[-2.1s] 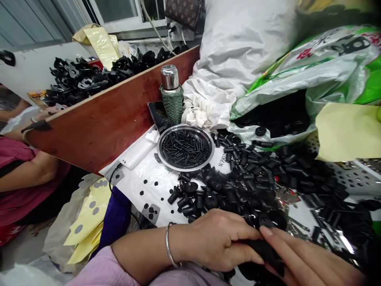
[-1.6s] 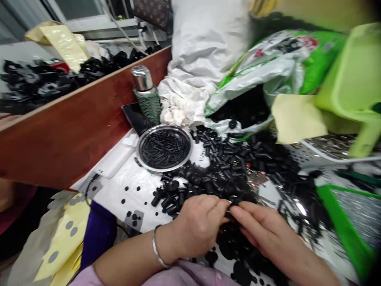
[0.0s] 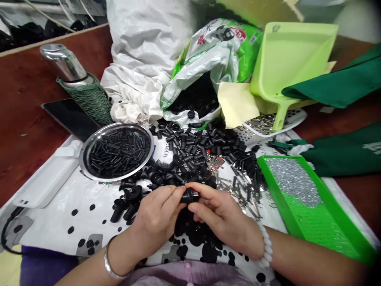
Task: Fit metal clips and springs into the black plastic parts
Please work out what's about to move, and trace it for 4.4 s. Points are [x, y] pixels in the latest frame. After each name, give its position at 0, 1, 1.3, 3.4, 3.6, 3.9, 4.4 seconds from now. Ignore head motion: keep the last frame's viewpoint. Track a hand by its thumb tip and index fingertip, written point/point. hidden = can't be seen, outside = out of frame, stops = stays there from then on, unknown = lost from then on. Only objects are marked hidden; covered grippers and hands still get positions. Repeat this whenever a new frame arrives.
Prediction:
flat metal clip: hidden [229, 170] [214, 193] hidden hidden hidden hidden
left hand: [180, 201]/[187, 189] [142, 180]/[146, 167] [199, 206]/[205, 190] [161, 131]/[158, 126] [162, 139]/[158, 136] [155, 139]/[153, 133] [164, 138]/[161, 135]
right hand: [191, 204]/[184, 188] [235, 177]/[235, 181] [226, 195]/[221, 198] unknown

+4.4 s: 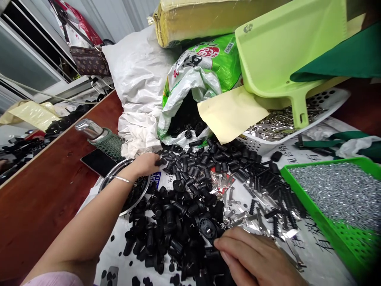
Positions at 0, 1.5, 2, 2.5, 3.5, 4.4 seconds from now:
round black plastic cap: hidden hidden hidden [182, 160] [196, 231] [196, 228]
left hand: [164, 166]/[162, 162] [195, 160]/[193, 158] [183, 152]/[181, 146] [177, 162]/[180, 159] [195, 239]/[200, 222] [197, 240]/[206, 232]

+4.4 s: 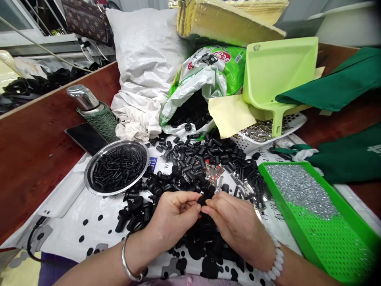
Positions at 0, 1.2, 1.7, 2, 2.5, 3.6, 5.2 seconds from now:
flat metal clip: hidden [272, 214] [281, 216] [276, 224] hidden [210, 222] hidden
round black plastic cap: [202, 199] [284, 217] [291, 218] [286, 226] [238, 236] [214, 224] [194, 216]
black plastic cylindrical housing: hidden hidden [239, 192] [247, 221] [226, 230] [203, 221] hidden
left hand: [203, 208]/[210, 203] [228, 192]/[231, 192] [235, 194]/[237, 194] [246, 225]/[257, 222] [228, 212]/[233, 219] [202, 204]/[215, 205] unknown
right hand: [208, 204]/[208, 211] [294, 221]/[296, 222] [301, 221]/[305, 221] [295, 231]/[302, 229] [250, 246]/[244, 243] [223, 231]/[216, 229] [199, 227]/[189, 206]

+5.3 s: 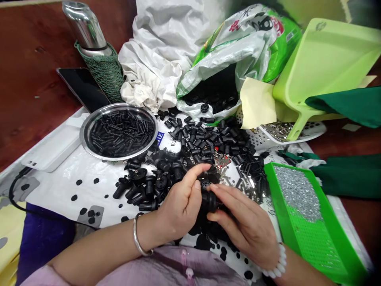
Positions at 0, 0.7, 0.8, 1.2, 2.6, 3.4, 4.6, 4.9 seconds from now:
flat metal clip: hidden hidden [219, 207] hidden hidden [217, 216] hidden hidden
round black plastic cap: [211, 201] [215, 207] [212, 205] [209, 207] [213, 208] [211, 215] [221, 219] [223, 219]
black plastic cylindrical housing: [204, 199] [208, 205] [205, 204] [202, 205] [205, 205] [202, 211] [212, 214] [213, 216]
left hand: [200, 182]/[208, 166] [203, 186]/[213, 172] [202, 190]/[211, 170] [197, 185]/[208, 171] [199, 187]/[208, 176] [199, 189]/[211, 182] [209, 217]/[220, 204] [214, 221]/[218, 208]
right hand: [214, 211]/[210, 188] [218, 221]/[215, 191] [215, 218]/[210, 191] [216, 218]/[210, 192] [223, 211]/[219, 210] [224, 221]/[215, 216] [237, 230]/[228, 220] [237, 226]/[229, 220]

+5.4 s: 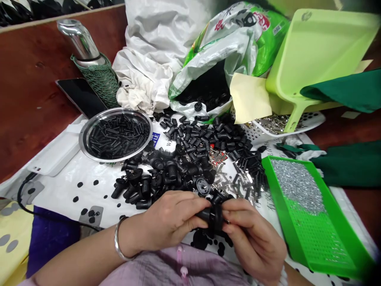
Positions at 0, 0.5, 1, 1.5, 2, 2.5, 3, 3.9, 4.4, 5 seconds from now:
round black plastic cap: [218, 217] [212, 208] [212, 206] [213, 218] [189, 178] [200, 199] [195, 208] [187, 226] [190, 207] [185, 215]
black plastic cylindrical housing: [205, 214] [202, 206] [201, 203] [202, 214] [195, 210] [186, 205] [176, 200] [171, 214] [180, 204] [170, 208]
left hand: [207, 223]/[212, 207] [205, 213]/[206, 203] [206, 209]/[212, 205] [206, 221]/[207, 221] [185, 186]/[192, 174] [189, 206]/[201, 182] [195, 228]/[205, 184] [183, 235]/[208, 219] [181, 204]/[197, 196] [183, 227]/[199, 197]
right hand: [229, 221]/[225, 221] [222, 211]/[218, 210] [225, 220]/[218, 187] [218, 223]/[204, 197] [204, 200]/[207, 156] [197, 201]/[190, 198] [197, 211]/[189, 216] [195, 216]/[177, 228] [199, 205]/[187, 218] [190, 220]/[182, 225]

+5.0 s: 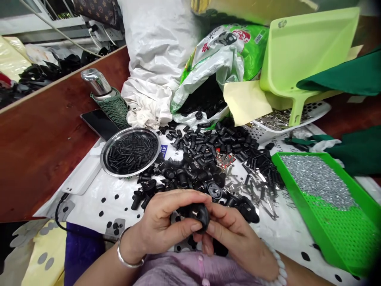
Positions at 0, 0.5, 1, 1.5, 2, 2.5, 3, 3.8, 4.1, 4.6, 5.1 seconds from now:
round black plastic cap: [198, 217] [197, 221] [196, 221] [199, 216] [201, 227] [201, 234] [199, 214] [178, 182] stops
black plastic cylindrical housing: [185, 211] hidden hidden hidden hidden hidden hidden [188, 186] stops
left hand: [198, 227]/[208, 198] [194, 224]/[211, 205] [187, 216]/[207, 200] [198, 232]/[209, 200] [199, 247]/[215, 210] [201, 243]/[224, 223] [193, 204]/[208, 199] [175, 174]/[183, 171] [173, 174]/[181, 169] [173, 171]/[180, 168] [174, 174]/[181, 170]
right hand: [204, 222]/[197, 228] [205, 221]/[197, 234] [204, 223]/[195, 228] [207, 220]/[197, 219] [211, 223]/[201, 241] [210, 226]/[197, 240] [203, 222]/[202, 229] [190, 190]/[186, 194] [193, 177]/[181, 197] [186, 193]/[188, 187] [190, 186]/[188, 196]

